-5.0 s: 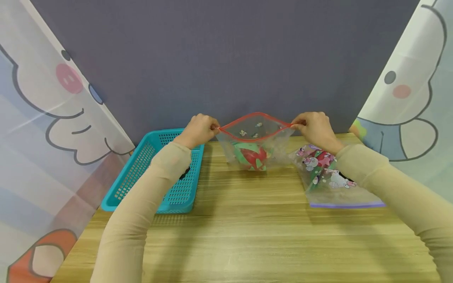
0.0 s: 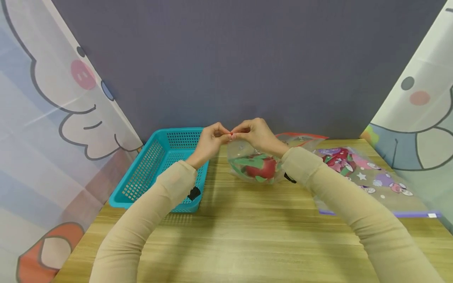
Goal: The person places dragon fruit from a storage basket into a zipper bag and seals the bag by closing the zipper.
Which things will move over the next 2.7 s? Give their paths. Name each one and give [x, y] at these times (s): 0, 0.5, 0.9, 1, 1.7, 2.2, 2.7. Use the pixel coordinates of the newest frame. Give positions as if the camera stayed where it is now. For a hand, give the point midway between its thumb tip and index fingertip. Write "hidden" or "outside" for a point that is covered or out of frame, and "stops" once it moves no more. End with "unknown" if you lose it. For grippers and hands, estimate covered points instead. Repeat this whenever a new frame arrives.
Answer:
right hand: [230, 136] [238, 134] [244, 133] [245, 133] [248, 132] [250, 132] [255, 132]

